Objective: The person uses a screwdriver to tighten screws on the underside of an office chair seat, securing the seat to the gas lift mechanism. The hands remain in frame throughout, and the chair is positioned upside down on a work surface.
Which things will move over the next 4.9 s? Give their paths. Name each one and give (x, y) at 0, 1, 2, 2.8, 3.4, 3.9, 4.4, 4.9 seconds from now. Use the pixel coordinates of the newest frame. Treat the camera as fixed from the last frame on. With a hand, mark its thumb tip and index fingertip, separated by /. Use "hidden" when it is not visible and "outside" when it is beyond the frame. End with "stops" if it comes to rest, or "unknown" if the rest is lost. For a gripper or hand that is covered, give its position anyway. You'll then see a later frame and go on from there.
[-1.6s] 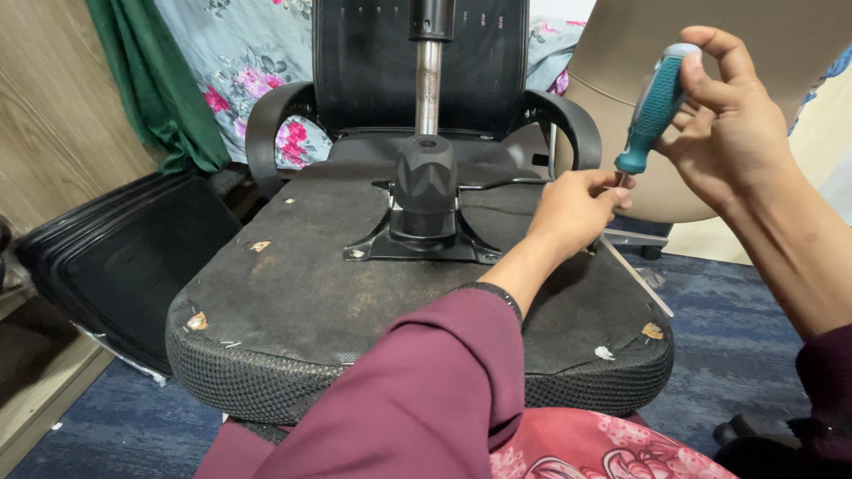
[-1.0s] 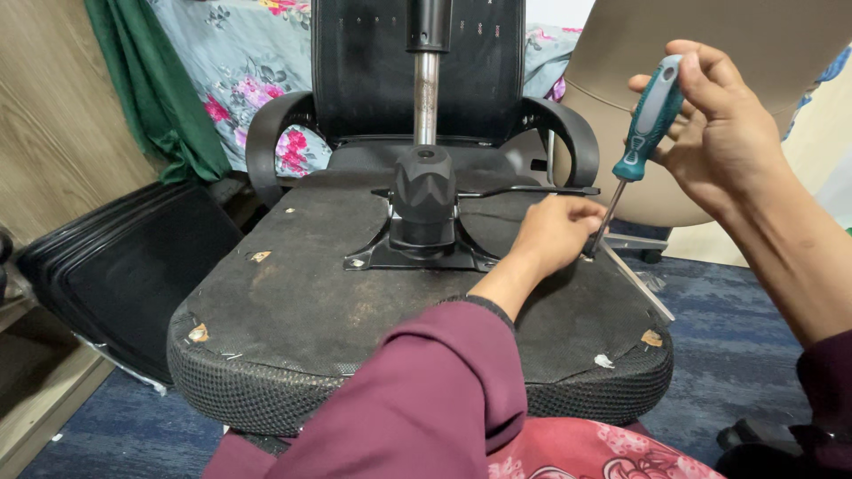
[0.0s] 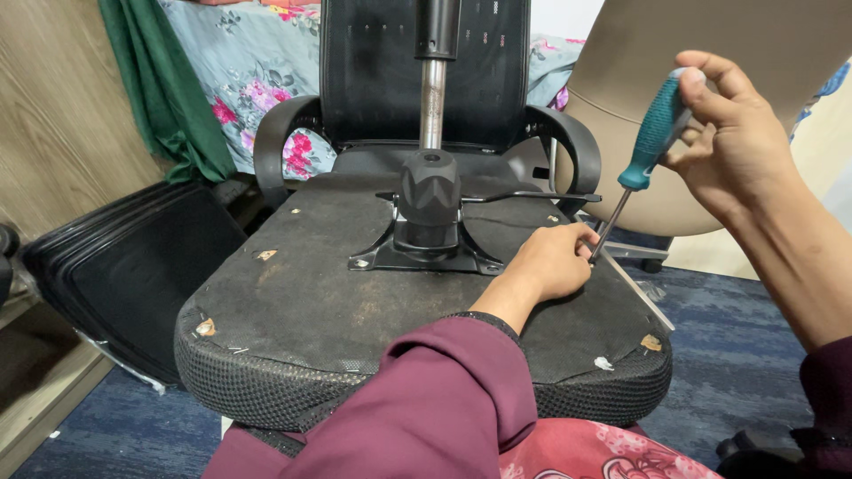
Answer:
right hand: (690, 62)/(678, 53) (703, 56)/(677, 59) (700, 81)/(678, 68) (703, 82)/(679, 72) (681, 68)/(679, 54) (695, 76)/(680, 61) (700, 77)/(673, 68) (702, 63)/(676, 65)

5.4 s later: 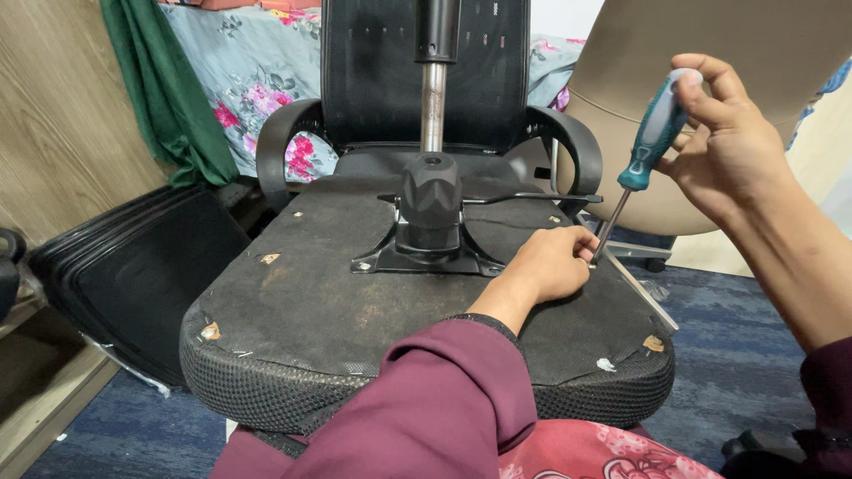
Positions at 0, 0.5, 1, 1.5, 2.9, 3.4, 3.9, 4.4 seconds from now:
left hand: (578, 263)/(593, 248) (579, 262)/(594, 245) (578, 261)/(594, 245) (577, 261)/(594, 247) (588, 264)/(596, 247) (603, 263)/(593, 255) (591, 265)/(581, 255) (583, 261)/(573, 256)
right hand: (688, 71)/(675, 61) (699, 75)/(680, 65) (718, 72)/(685, 73) (700, 58)/(678, 57) (693, 74)/(675, 54) (686, 75)/(680, 57) (692, 74)/(688, 56) (696, 71)/(694, 54)

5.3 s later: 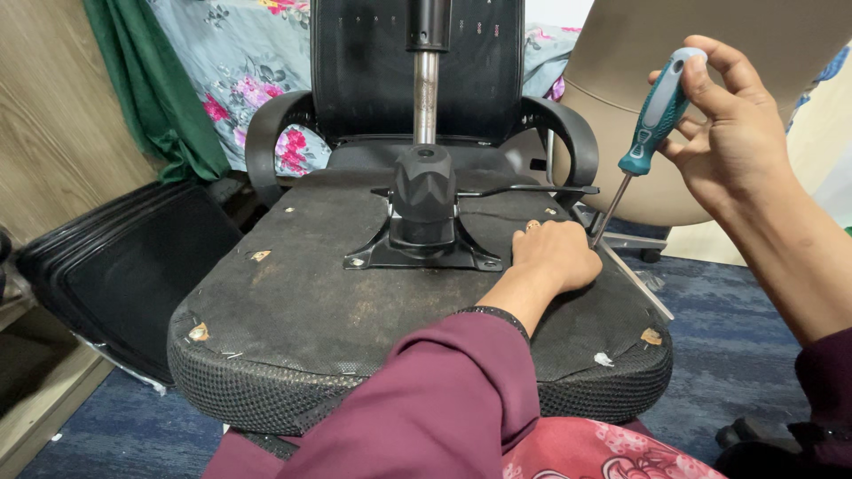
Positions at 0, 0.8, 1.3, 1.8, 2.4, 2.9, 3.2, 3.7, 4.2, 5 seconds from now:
right hand: (694, 62)/(693, 42) (689, 62)/(693, 42) (686, 61)/(688, 39) (699, 64)/(676, 45) (704, 49)/(671, 39) (683, 63)/(679, 50) (694, 52)/(677, 51) (670, 69)/(675, 51) (678, 57)/(670, 47) (675, 64)/(673, 52)

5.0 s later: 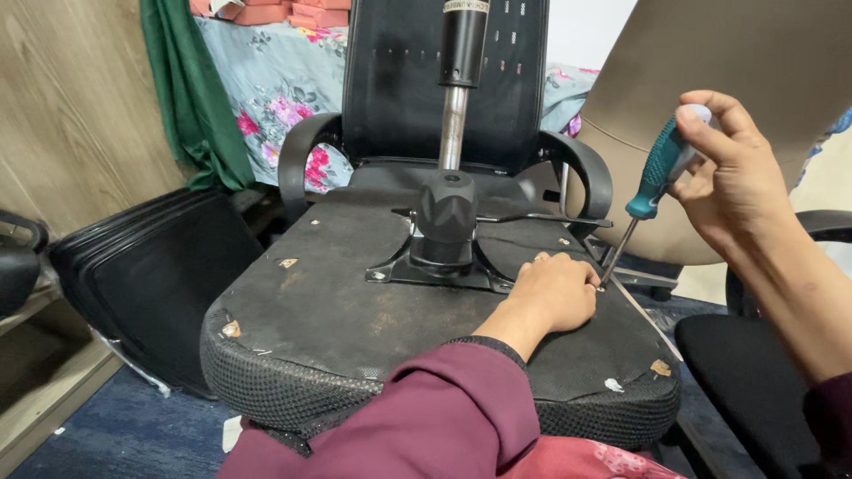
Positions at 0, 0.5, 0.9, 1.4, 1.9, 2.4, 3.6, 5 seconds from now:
teal and grey screwdriver: (659, 176) (655, 178) (661, 178) (666, 174) (671, 173) (685, 152) (670, 170) (673, 172)
left hand: (589, 288)/(593, 284) (584, 303)/(582, 294) (583, 304)/(581, 293) (582, 308)/(581, 295) (564, 306)/(591, 297) (402, 264)/(407, 253) (457, 268)/(439, 275) (545, 229)/(563, 207)
right hand: (691, 109)/(689, 98) (691, 110)/(685, 90) (696, 110)/(682, 93) (721, 111)/(694, 96) (725, 116)/(699, 94) (750, 89)/(728, 72) (731, 130)/(729, 113) (715, 146)/(683, 158)

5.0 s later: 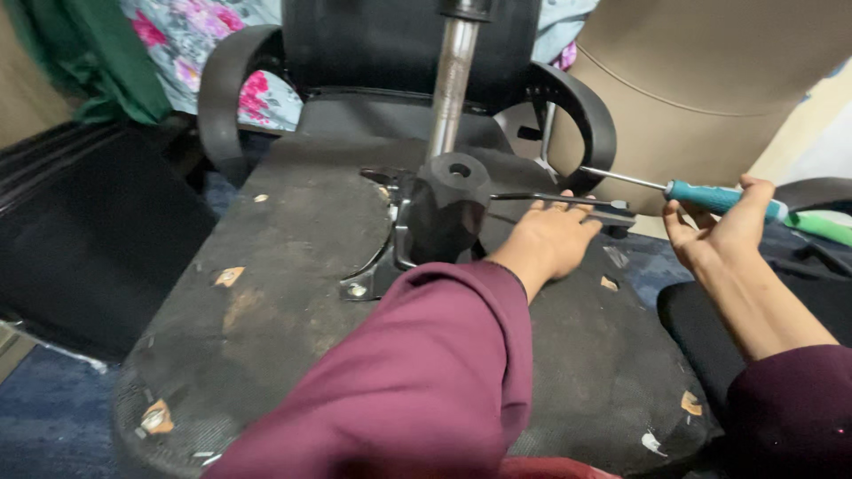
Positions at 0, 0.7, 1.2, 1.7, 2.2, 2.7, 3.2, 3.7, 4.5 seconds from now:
teal and grey screwdriver: (703, 197) (731, 168) (708, 123) (528, 149) (482, 158) (467, 156) (466, 157) (465, 157) (472, 155)
small metal screw: (355, 289) (355, 289) (355, 289) (355, 289) (355, 289) (435, 273) stops
left hand: (574, 240)/(593, 221) (535, 284)/(521, 247) (543, 239)/(558, 235) (430, 238)/(444, 231) (444, 253)/(452, 244) (447, 260)/(441, 255) (443, 262)/(446, 253) (439, 257)/(453, 253) (432, 266)/(450, 257)
right hand: (749, 175)/(714, 184) (797, 148)/(749, 154) (745, 89)/(734, 109) (527, 117)/(559, 87) (466, 145)/(485, 88) (494, 103)/(479, 87) (494, 102)/(477, 89) (477, 96)/(471, 83) (490, 95)/(483, 91)

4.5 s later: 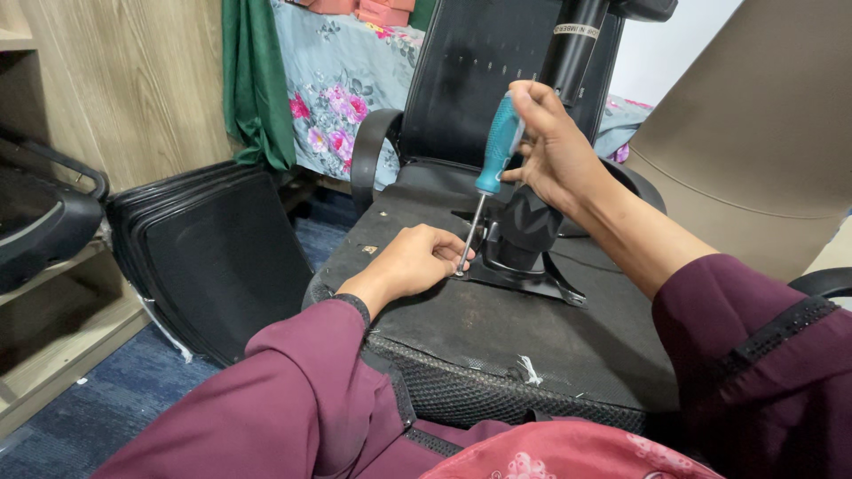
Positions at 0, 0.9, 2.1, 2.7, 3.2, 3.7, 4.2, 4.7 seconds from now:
right hand: (521, 97)/(513, 93) (525, 99)/(519, 90) (527, 93)/(516, 90) (531, 97)/(513, 80) (543, 93)/(514, 90) (530, 96)/(516, 84) (543, 99)/(522, 87) (543, 96)/(521, 86)

